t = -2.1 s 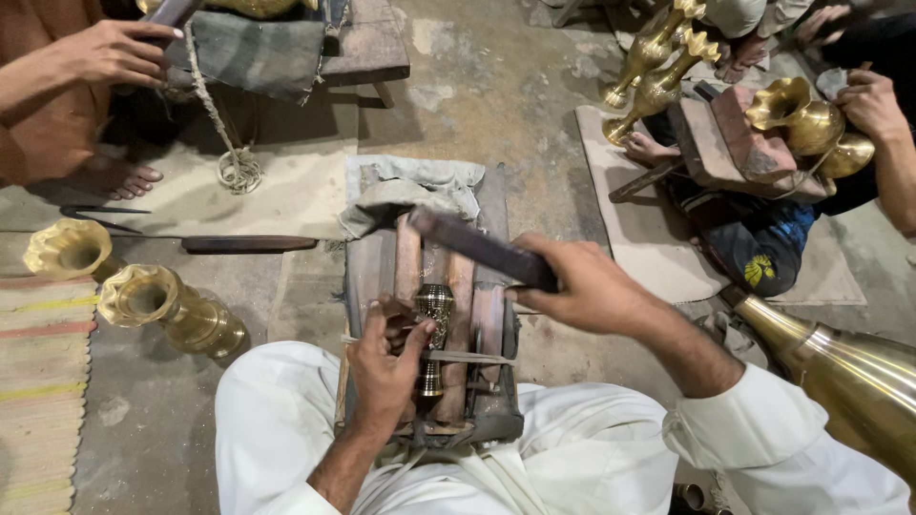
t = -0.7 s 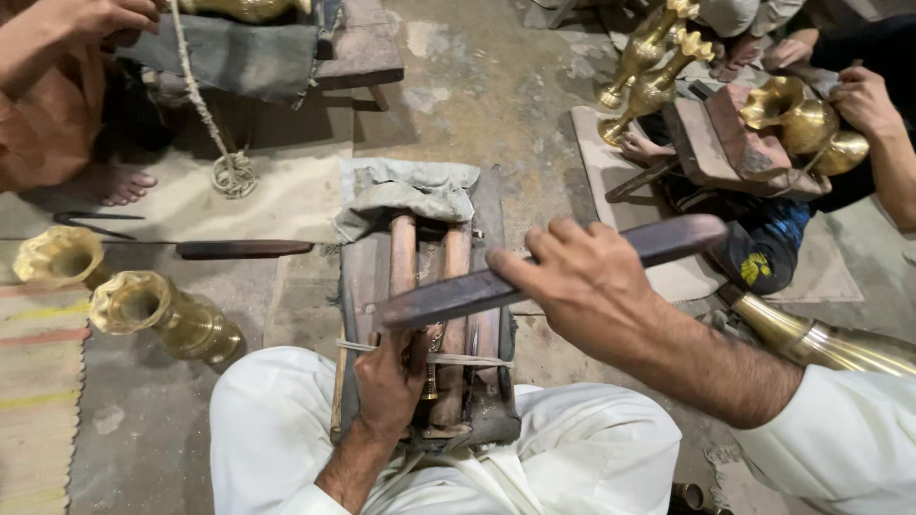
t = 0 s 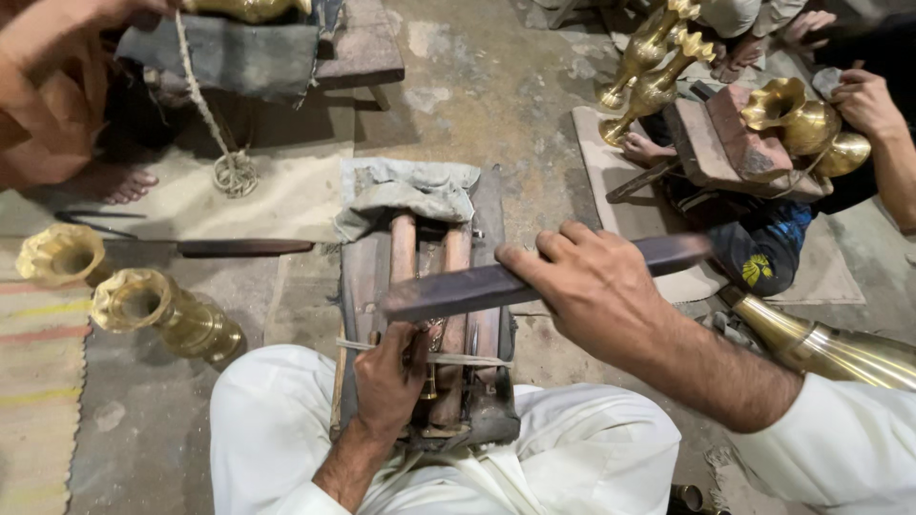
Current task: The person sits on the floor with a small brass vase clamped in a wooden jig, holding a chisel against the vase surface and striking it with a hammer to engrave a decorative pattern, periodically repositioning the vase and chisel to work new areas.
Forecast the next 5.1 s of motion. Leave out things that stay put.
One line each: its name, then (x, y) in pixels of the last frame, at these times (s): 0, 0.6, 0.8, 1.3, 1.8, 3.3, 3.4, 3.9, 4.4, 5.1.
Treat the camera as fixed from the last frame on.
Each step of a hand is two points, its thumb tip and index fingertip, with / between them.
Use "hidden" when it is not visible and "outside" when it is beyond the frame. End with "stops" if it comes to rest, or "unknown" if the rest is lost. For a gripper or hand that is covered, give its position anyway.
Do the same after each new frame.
dark wooden hammer stick: (548, 276) (550, 279) (544, 270) (529, 264) (465, 292) (586, 356) (575, 358) (590, 352) (574, 350) (593, 355)
small chisel with red band: hidden hidden (411, 326) (406, 332) (347, 334) (469, 322) stops
left hand: (427, 333)/(416, 316) (424, 332)/(409, 305) (422, 331)/(405, 320) (427, 332)/(406, 324) (371, 344)/(351, 325) (449, 338)/(472, 313) (452, 336)/(473, 311) (453, 336)/(472, 313) (452, 337)/(476, 314) (428, 338)/(476, 317)
right hand: (543, 279)/(508, 249) (549, 283)/(513, 257) (534, 267)/(513, 248) (512, 262)/(475, 239) (434, 311)/(447, 283) (568, 361)/(586, 324) (567, 371)/(572, 327) (566, 350)/(584, 327) (566, 359)/(574, 326) (576, 355)/(594, 329)

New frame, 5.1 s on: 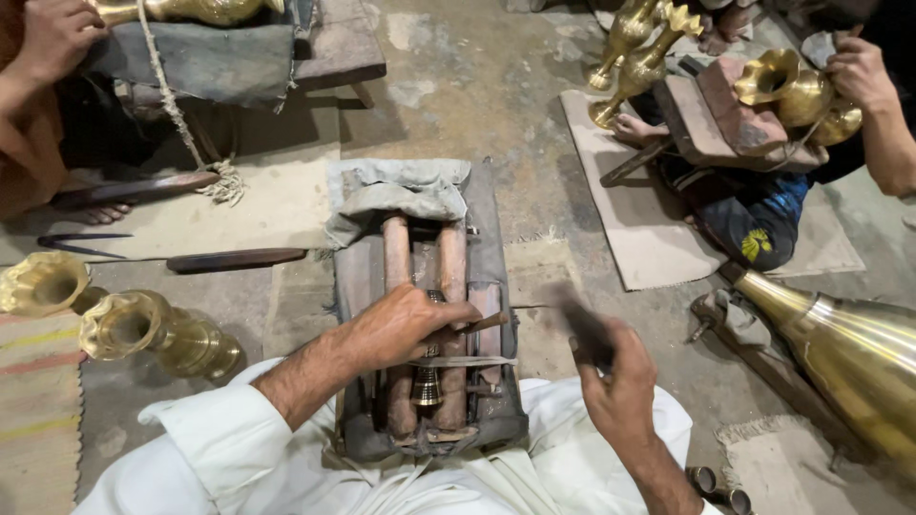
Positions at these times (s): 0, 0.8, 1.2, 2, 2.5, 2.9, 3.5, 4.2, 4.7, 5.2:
dark wooden hammer stick: (597, 345) (588, 368) (561, 383) (462, 285) (471, 280) (516, 280) (545, 250) (549, 248) (547, 251) (562, 272)
small chisel with red band: (475, 325) (460, 338) (378, 309) (382, 322) (394, 309) (415, 317) hidden hidden hidden (430, 343)
left hand: (429, 340)/(476, 315) (436, 337)/(478, 333) (390, 335)/(388, 311) (399, 345)/(389, 320) (419, 319)/(401, 303) (427, 326)/(409, 314) (423, 326)/(407, 309) (427, 328)/(413, 313) (430, 331)/(416, 314) (436, 337)/(423, 323)
right hand: (580, 346)/(597, 319) (585, 390)/(579, 344) (550, 371)/(544, 361) (428, 303)/(453, 287) (444, 304)/(446, 283) (519, 296)/(507, 262) (527, 247)/(508, 233) (533, 251)/(522, 239) (538, 259)/(522, 233) (557, 269)/(542, 240)

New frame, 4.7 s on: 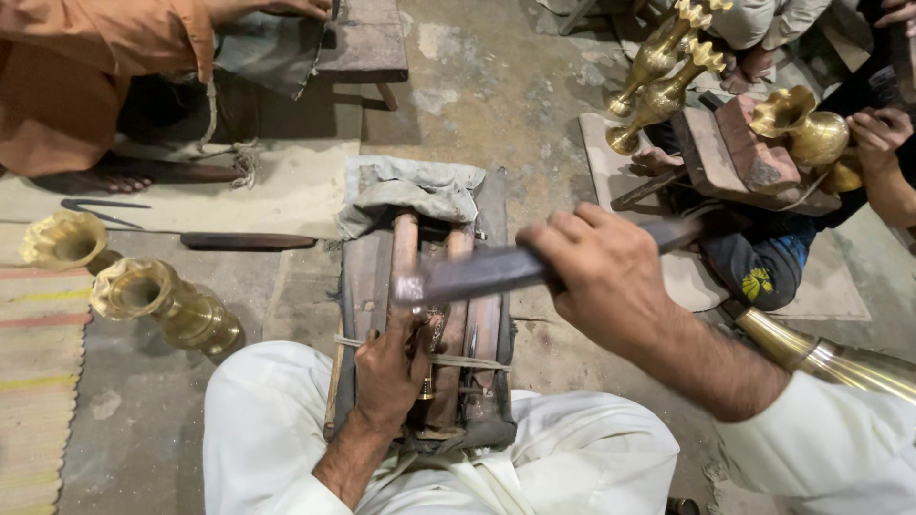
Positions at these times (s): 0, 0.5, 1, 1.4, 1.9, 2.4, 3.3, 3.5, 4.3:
dark wooden hammer stick: (551, 260) (563, 282) (467, 282) (439, 290) (532, 330) (546, 396) (583, 362) stops
small chisel with red band: hidden (426, 342) (361, 320) (335, 331) (422, 289) (482, 315) stops
left hand: (428, 330)/(416, 312) (433, 337)/(422, 322) (388, 325)/(364, 307) (352, 340)/(339, 318) (427, 321)/(433, 277) (463, 331)/(487, 302) (451, 319)/(488, 298) (452, 322)/(490, 298) (458, 335)/(488, 302)
right hand: (541, 268)/(528, 240) (559, 279)/(548, 249) (434, 302)/(452, 280) (403, 313)/(436, 291) (511, 334)/(509, 312) (524, 395)/(526, 366) (557, 366)/(575, 334) (558, 362)/(576, 333) (559, 359)/(577, 334)

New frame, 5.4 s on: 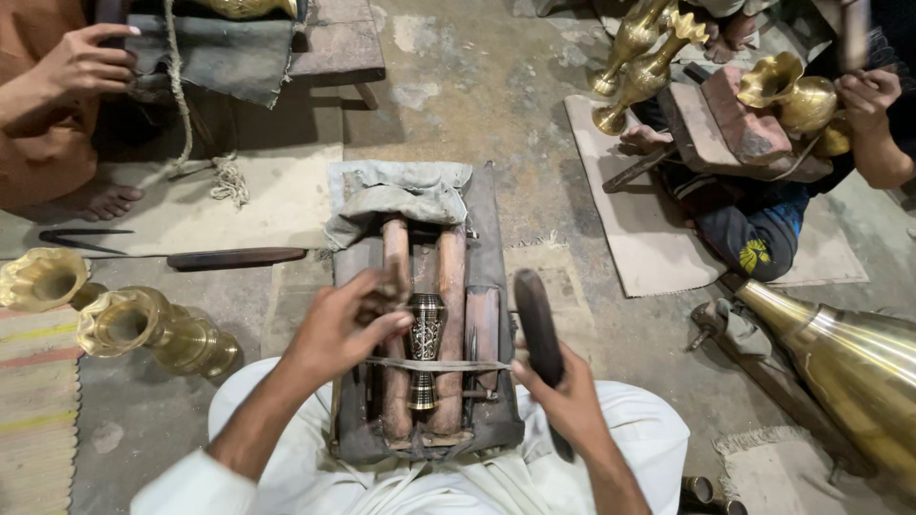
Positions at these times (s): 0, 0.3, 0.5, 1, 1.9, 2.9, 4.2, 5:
dark wooden hammer stick: (544, 360) (464, 298) (453, 294) (441, 290) (527, 327) (590, 311) (595, 286) (598, 259)
small chisel with red band: (391, 293) (369, 356) (376, 364) (373, 369) (342, 339) (469, 278) (466, 281) (453, 285)
left hand: (403, 319)/(403, 287) (372, 388)/(360, 351) (380, 392)/(368, 356) (380, 393)/(367, 359) (359, 362)/(350, 333) (443, 292)/(468, 264) (435, 304)/(463, 269) (442, 307)/(453, 272)
right hand: (514, 367)/(521, 344) (436, 316)/(449, 297) (416, 317)/(443, 294) (404, 317)/(439, 283) (497, 326)/(506, 331) (559, 324)/(573, 304) (594, 300)/(597, 269) (592, 282)/(589, 249)

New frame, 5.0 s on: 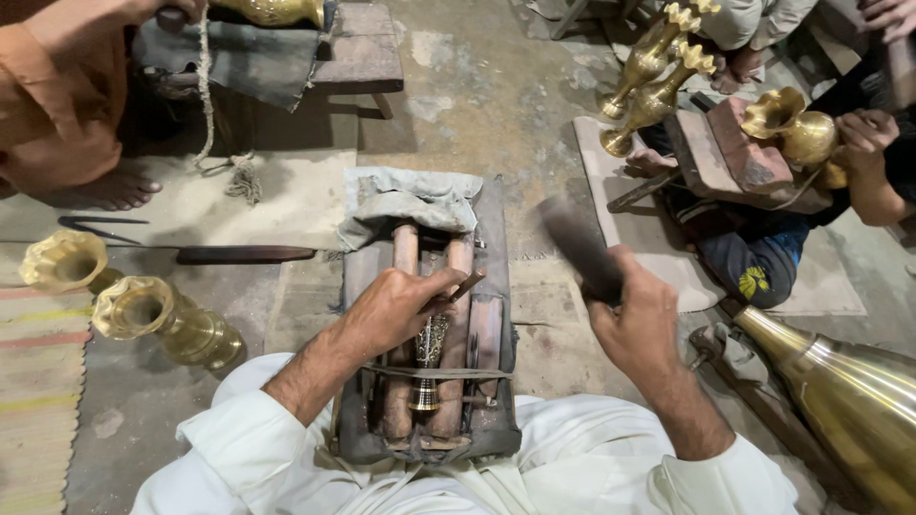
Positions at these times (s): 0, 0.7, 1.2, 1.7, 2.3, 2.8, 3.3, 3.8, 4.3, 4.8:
dark wooden hammer stick: (601, 275) (587, 252) (577, 243) (449, 298) (524, 295) (592, 309) (593, 302) (599, 296) (594, 281) (588, 264)
small chisel with red band: (458, 292) (447, 286) (438, 291) (360, 302) (412, 283) (478, 282) (474, 288) (469, 287) (460, 289) (449, 286)
left hand: (445, 313)/(459, 279) (439, 308)/(447, 276) (432, 308)/(433, 281) (376, 318)/(364, 294) (419, 312)/(416, 280) (463, 307)/(471, 271) (450, 308)/(465, 278) (452, 311)/(461, 281) (450, 308)/(455, 277) (443, 308)/(447, 275)
right hand: (594, 297)/(592, 264) (588, 275)/(583, 238) (584, 264)/(567, 229) (421, 323)/(446, 293) (501, 306)/(498, 289) (563, 323)/(578, 298) (585, 307)/(593, 278) (590, 303)/(591, 277) (593, 294)/(585, 260) (587, 279)/(576, 243)

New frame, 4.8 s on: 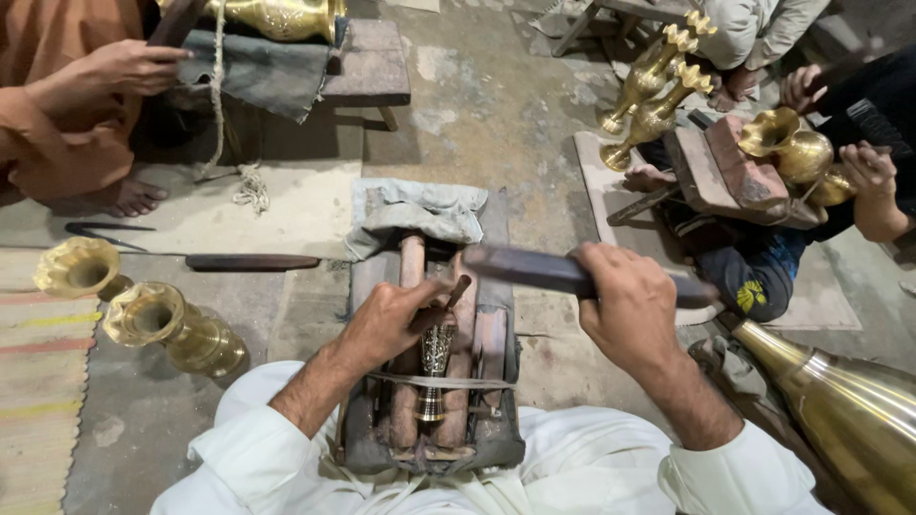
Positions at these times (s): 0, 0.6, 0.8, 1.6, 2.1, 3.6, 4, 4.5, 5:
dark wooden hammer stick: (591, 276) (472, 299) (463, 312) (553, 345) (589, 306) (587, 271) (586, 279) (454, 321) (523, 314)
small chisel with red band: (454, 296) (383, 317) (359, 348) (471, 290) (479, 295) (453, 295) (443, 295) (372, 338) (407, 297)
left hand: (447, 318)/(451, 286) (397, 335)/(385, 309) (378, 366)/(367, 337) (462, 315)/(466, 279) (454, 320)/(467, 290) (448, 318)/(452, 287) (444, 316)/(450, 286) (392, 361)/(381, 330) (418, 323)/(410, 291)
right hand: (590, 291)/(579, 256) (441, 324)/(465, 300) (432, 336)/(453, 320) (533, 358)/(531, 335) (587, 321)/(585, 277) (587, 289)/(582, 253) (583, 295)/(570, 264) (425, 340)/(445, 307) (487, 322)/(496, 315)

